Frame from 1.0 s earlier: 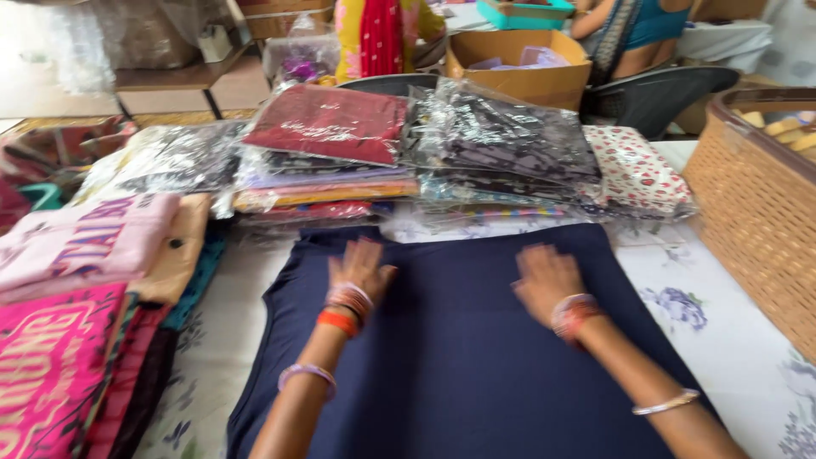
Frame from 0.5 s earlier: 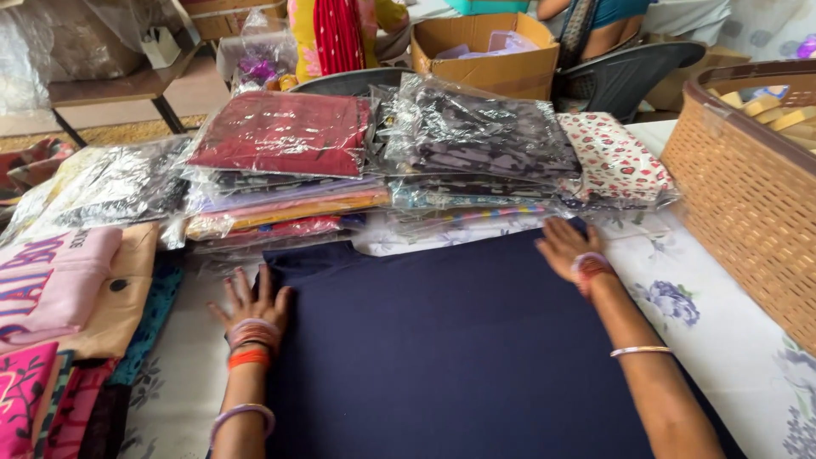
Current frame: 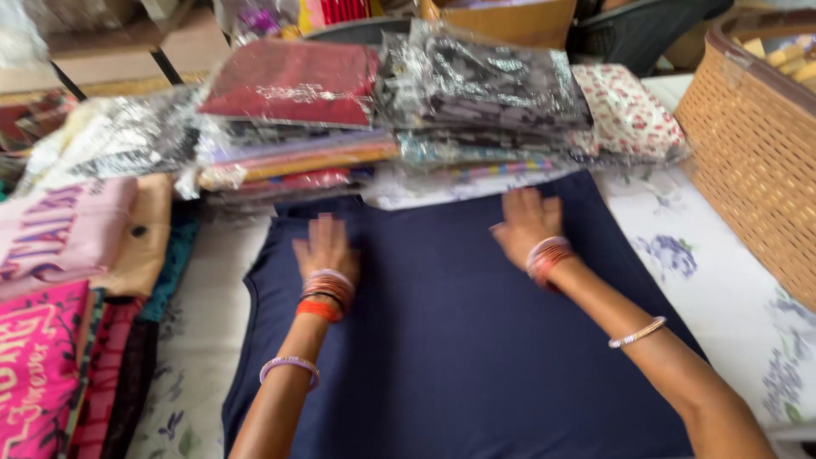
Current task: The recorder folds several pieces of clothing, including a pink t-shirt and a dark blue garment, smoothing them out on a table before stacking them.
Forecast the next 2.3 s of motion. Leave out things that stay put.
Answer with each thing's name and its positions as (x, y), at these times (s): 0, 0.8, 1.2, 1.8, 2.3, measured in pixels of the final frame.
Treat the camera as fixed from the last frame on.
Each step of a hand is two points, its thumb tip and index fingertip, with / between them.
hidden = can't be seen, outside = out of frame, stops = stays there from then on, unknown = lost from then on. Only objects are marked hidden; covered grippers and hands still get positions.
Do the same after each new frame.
left hand: (353, 260)/(338, 223) (326, 333)/(300, 291) (433, 439)/(417, 373) outside outside
right hand: (497, 233)/(510, 198) (573, 314)/(593, 269) (477, 426)/(469, 366) unknown

